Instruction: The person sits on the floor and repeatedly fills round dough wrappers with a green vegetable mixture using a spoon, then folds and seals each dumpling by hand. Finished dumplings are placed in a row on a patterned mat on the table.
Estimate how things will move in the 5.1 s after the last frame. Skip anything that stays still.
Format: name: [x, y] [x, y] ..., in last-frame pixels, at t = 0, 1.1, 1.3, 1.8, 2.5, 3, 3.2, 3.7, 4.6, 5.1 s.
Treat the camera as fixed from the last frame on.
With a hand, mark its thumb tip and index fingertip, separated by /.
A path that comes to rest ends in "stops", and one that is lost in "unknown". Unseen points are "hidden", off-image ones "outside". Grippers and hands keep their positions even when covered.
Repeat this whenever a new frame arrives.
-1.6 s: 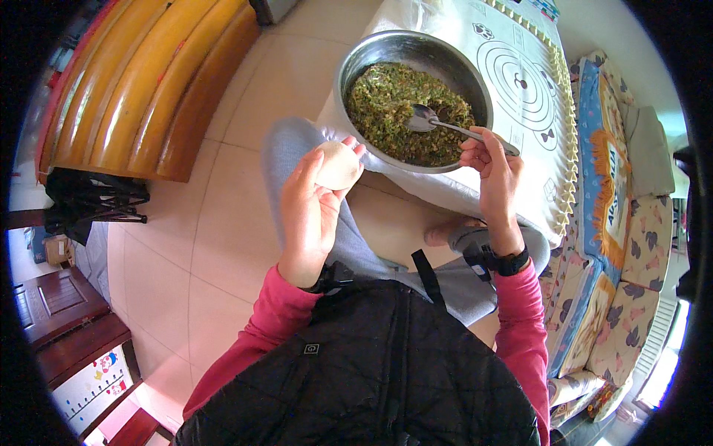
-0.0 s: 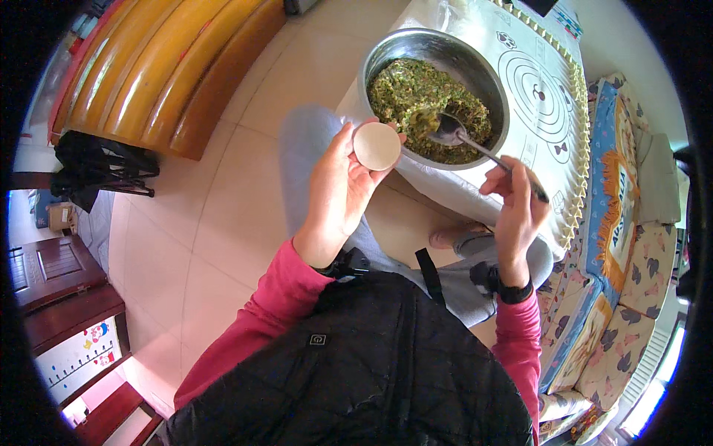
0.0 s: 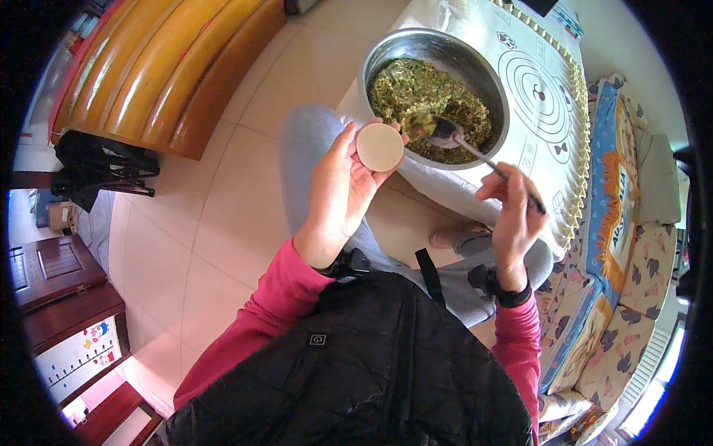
metal spoon: [481, 157] [457, 185] [472, 191] [476, 188] [468, 189] [472, 198] [480, 199] [481, 205] [472, 202] [465, 202]
round dough dumpling wrapper: [379, 147] [397, 162] [397, 163] [398, 164] [404, 169] [404, 172] [405, 172] [404, 167] [408, 175] [408, 175]
left hand: [348, 125]/[381, 124] [376, 134]/[406, 136] [372, 136]/[402, 137] [378, 139]/[407, 140] [389, 148]/[415, 149] [387, 146]/[415, 150] [387, 146]/[414, 150] [387, 145]/[410, 144] [396, 155]/[420, 155] [396, 155]/[420, 157]
right hand: [517, 177]/[498, 164] [492, 198]/[477, 189] [505, 210]/[492, 197] [514, 196]/[499, 189] [508, 191]/[492, 190] [507, 206]/[491, 200] [515, 209]/[499, 202] [513, 209]/[500, 208] [506, 208]/[490, 207] [501, 208]/[484, 205]

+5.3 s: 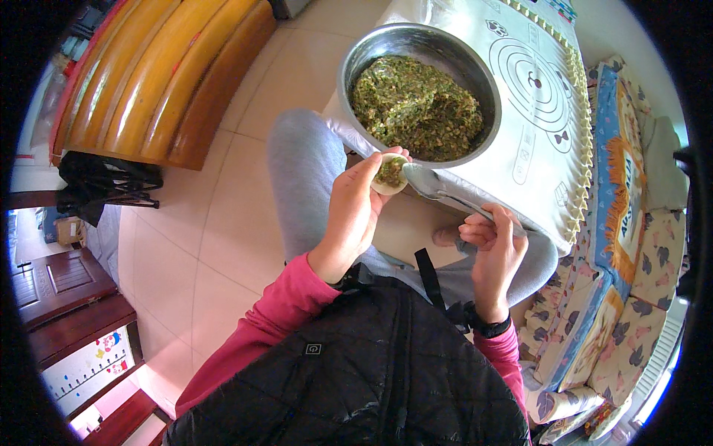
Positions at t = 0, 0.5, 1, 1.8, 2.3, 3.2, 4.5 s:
metal spoon: [460, 201] [456, 199] [452, 198] [445, 199] [504, 153] [455, 187] [454, 137]
round dough dumpling wrapper: [390, 174] [392, 173] [392, 176] [391, 174] [379, 163] [386, 170] [354, 159]
left hand: [375, 154]/[400, 151] [378, 156]/[404, 152] [379, 156]/[405, 155] [377, 153]/[402, 153] [349, 139]/[383, 137] [357, 135]/[400, 147] [329, 148]/[358, 138]
right hand: [499, 210]/[482, 207] [494, 209]/[477, 206] [490, 212]/[472, 205] [486, 209]/[467, 203] [536, 186]/[523, 173] [492, 225]/[486, 209] [460, 144]/[459, 136]

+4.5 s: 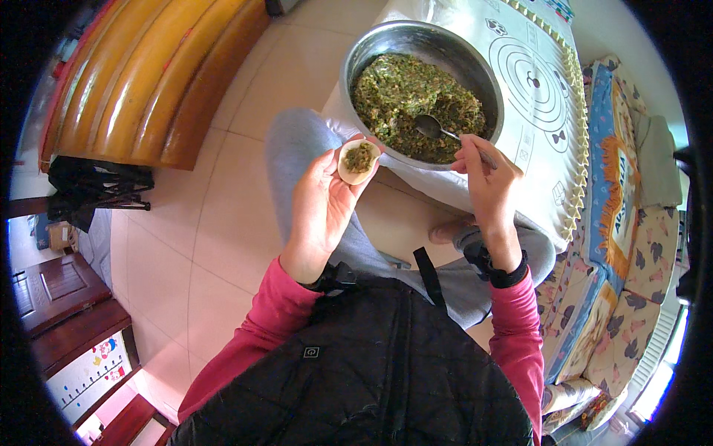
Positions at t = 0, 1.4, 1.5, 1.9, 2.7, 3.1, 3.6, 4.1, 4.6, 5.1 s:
metal spoon: [459, 139] [427, 216] [434, 219] [459, 190] [463, 204] [463, 193] [482, 173] [459, 173] stops
round dough dumpling wrapper: [358, 161] [385, 166] [386, 167] [387, 176] [402, 187] [401, 193] [401, 187] [415, 187] [430, 209] [436, 215]
left hand: [331, 149]/[361, 139] [351, 141]/[394, 143] [352, 140]/[394, 142] [361, 143]/[398, 146] [371, 145]/[418, 163] [375, 146]/[423, 170] [369, 144]/[412, 160] [381, 144]/[434, 163] [438, 225]/[450, 189] [438, 218]/[450, 190]
right hand: [465, 146]/[464, 137] [453, 261]/[448, 245] [460, 263]/[456, 249] [521, 205]/[500, 196] [509, 203]/[494, 196] [511, 193]/[493, 188] [538, 177]/[514, 172] [465, 216]/[469, 197] [453, 212]/[458, 205] [451, 215]/[461, 205]

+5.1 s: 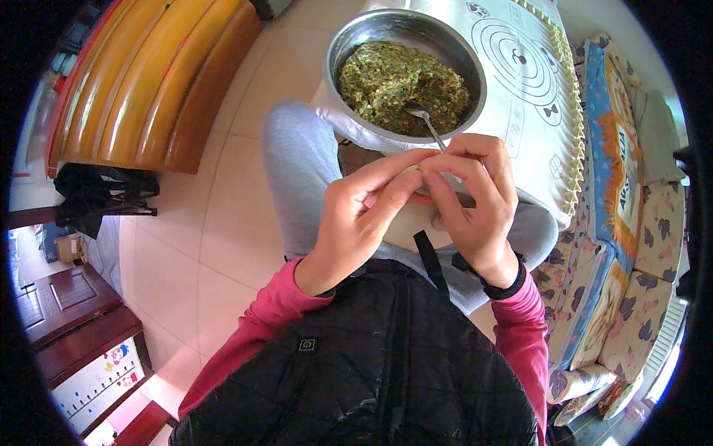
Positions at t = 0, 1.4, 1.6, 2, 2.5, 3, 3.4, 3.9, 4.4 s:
round dough dumpling wrapper: [414, 175] [410, 185] [412, 182] [420, 186] [414, 192] [427, 192] [431, 180] [424, 165] [409, 176]
left hand: [415, 176]/[426, 151] [387, 175]/[420, 161] [384, 175]/[417, 161] [383, 182]/[419, 171] [390, 184]/[424, 174] [415, 198]/[436, 155] [425, 196]/[440, 128] [390, 151]/[434, 134] [372, 154]/[425, 156]
right hand: [431, 175]/[437, 161] [422, 195]/[432, 173] [421, 194]/[432, 177] [415, 204]/[416, 163] [423, 199]/[422, 175] [427, 195]/[428, 174] [460, 169]/[443, 156] [436, 140]/[441, 84] [412, 156]/[377, 129]

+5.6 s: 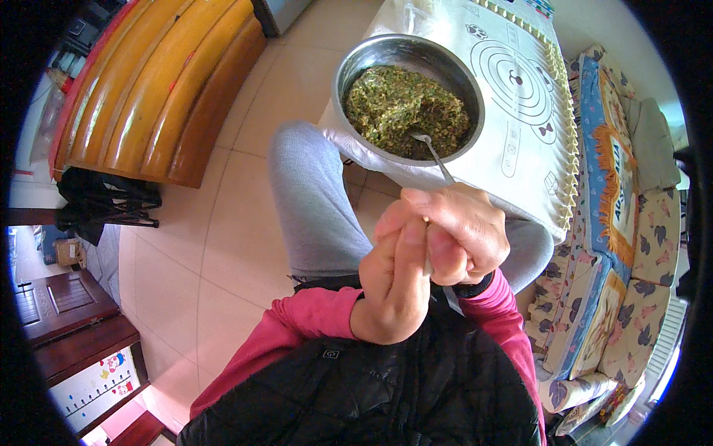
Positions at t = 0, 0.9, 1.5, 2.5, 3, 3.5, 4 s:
round dough dumpling wrapper: [427, 245] [398, 176] [400, 186] [472, 166] [586, 79] [558, 80] [554, 82]
left hand: [401, 223]/[442, 226] [362, 140]/[412, 145] [360, 144]/[395, 175] [424, 155]/[431, 119] [233, 131]/[237, 112] [223, 134]/[223, 124] [219, 136]/[218, 125]
right hand: [419, 229]/[395, 190] [421, 195]/[432, 170] [421, 210]/[436, 182] [493, 171]/[493, 159] [591, 81]/[593, 81] [559, 80]/[561, 82] [559, 85]/[558, 83]

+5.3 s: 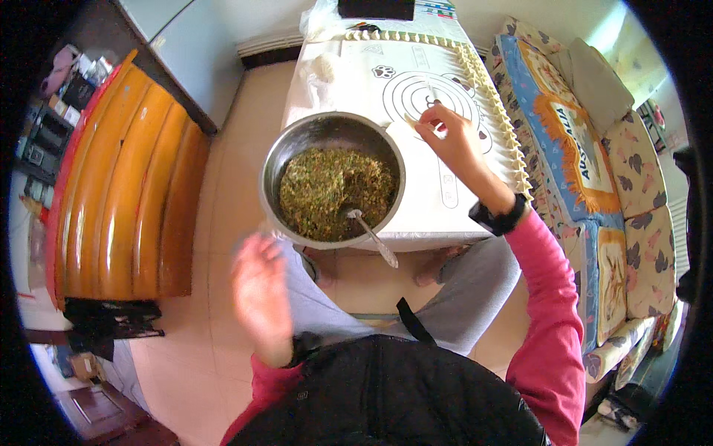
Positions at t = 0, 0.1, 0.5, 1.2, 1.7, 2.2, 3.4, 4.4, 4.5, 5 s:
metal spoon: [372, 235] [372, 235] [372, 235] [369, 202] [354, 206] [380, 196] [376, 284] [384, 214] [388, 213] [379, 191]
round dough dumpling wrapper: [412, 123] [396, 160] [387, 278] [321, 289] [313, 282] [307, 277] [325, 256] stops
left hand: [245, 264]/[266, 235] [306, 230]/[347, 215] [366, 258]/[385, 239] [301, 275]/[315, 268] [307, 284]/[311, 261] [292, 269]/[306, 259] [290, 249]/[323, 240] stops
right hand: [419, 133]/[424, 127] [416, 182]/[415, 172] [421, 287]/[412, 281] [379, 205]/[376, 197] [365, 204]/[360, 202] [405, 185]/[391, 187] [413, 306]/[396, 301] [410, 204]/[400, 203] [421, 207]/[407, 207] [397, 176]/[390, 179]

